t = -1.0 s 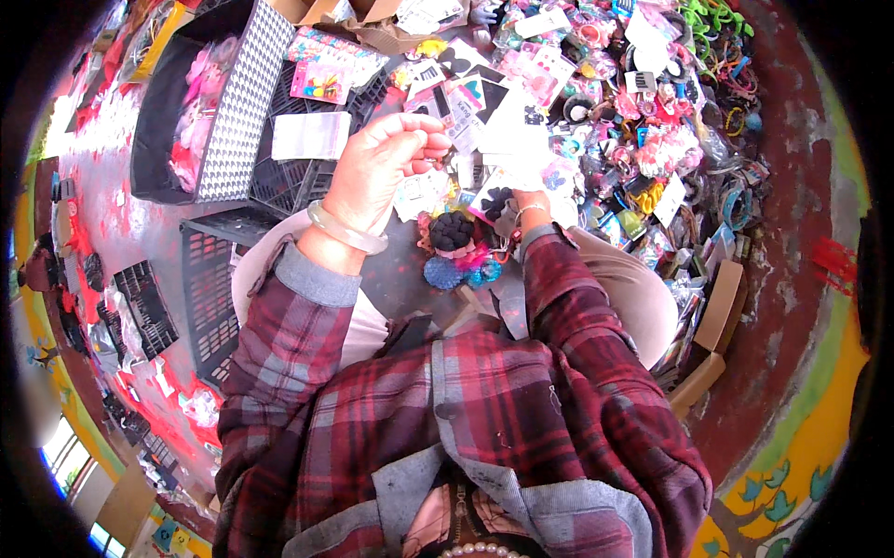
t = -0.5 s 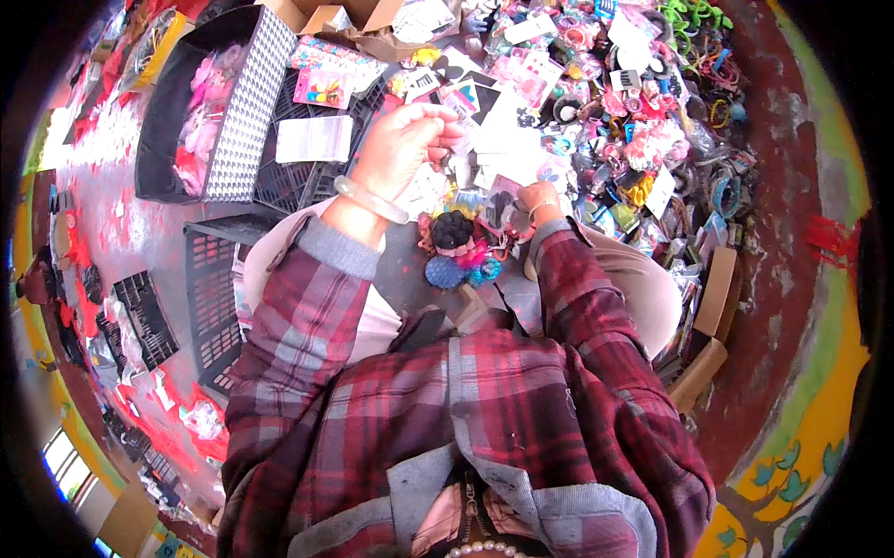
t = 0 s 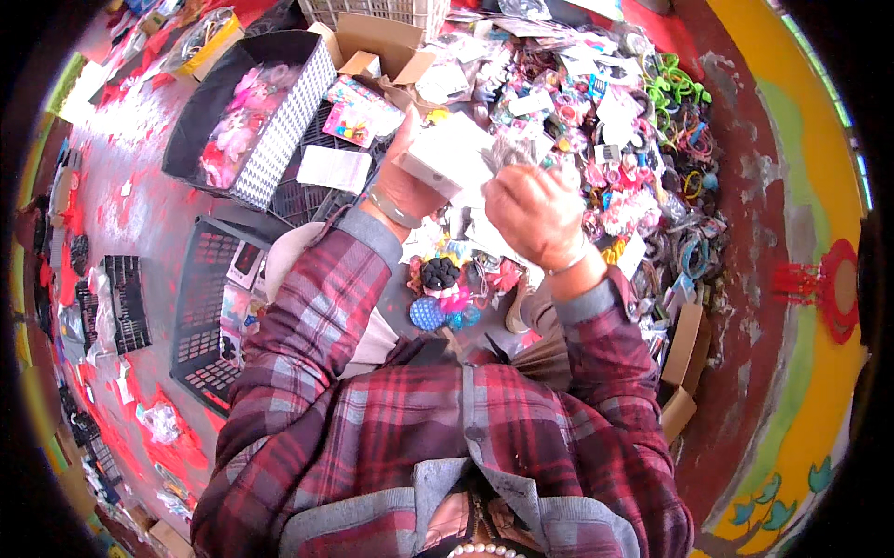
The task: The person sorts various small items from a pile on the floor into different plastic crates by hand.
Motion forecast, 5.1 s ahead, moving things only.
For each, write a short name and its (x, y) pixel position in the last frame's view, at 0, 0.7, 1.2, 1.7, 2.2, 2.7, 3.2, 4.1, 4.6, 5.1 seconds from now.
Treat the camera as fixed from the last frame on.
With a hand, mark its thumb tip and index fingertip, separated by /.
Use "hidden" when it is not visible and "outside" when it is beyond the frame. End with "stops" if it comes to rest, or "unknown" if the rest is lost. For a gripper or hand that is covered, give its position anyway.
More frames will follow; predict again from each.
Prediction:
packaged black bow hair clips on a white and pink card: (447, 155) (475, 130) (476, 176) (471, 138) (481, 176) (468, 125) (467, 130) (488, 169) (453, 131) (436, 115)
grey-brown wiping cloth: (514, 153) (452, 165) (486, 133) (548, 126) (494, 129) (530, 168) (479, 144) (499, 129) (448, 150) (508, 152)
left hand: (416, 115)/(466, 125) (421, 114)/(465, 107) (478, 143)/(502, 126) (445, 118)/(471, 102) (479, 155)/(497, 130) (448, 124)/(464, 94) (452, 114)/(479, 115) (463, 126)/(497, 127) (431, 108)/(465, 107) (392, 86)/(428, 81)
right hand: (500, 197)/(495, 190) (478, 175)/(470, 136) (493, 127)/(499, 102) (570, 119)/(556, 101) (509, 120)/(511, 101) (530, 127)/(512, 124) (468, 166)/(471, 159) (509, 119)/(512, 108) (461, 158)/(468, 123) (527, 135)/(527, 127)

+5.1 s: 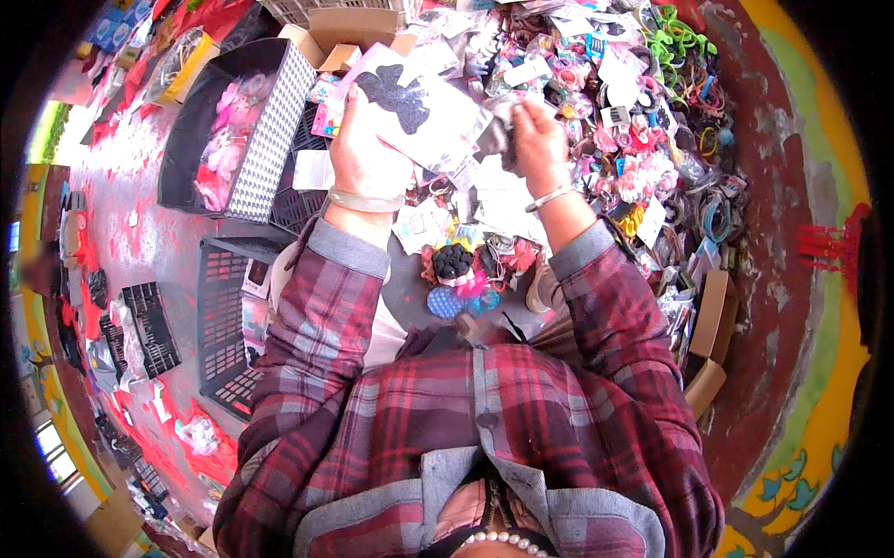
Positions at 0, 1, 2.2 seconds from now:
packaged black bow hair clips on a white and pink card: (408, 109) (407, 110) (257, 317)
grey-brown wiping cloth: (500, 131) (524, 178) (519, 238)
left hand: (354, 86)/(392, 73) (350, 87)/(399, 70) (250, 335)/(247, 335)
right hand: (518, 111)/(517, 102) (514, 125)/(498, 128) (512, 186)/(505, 194)

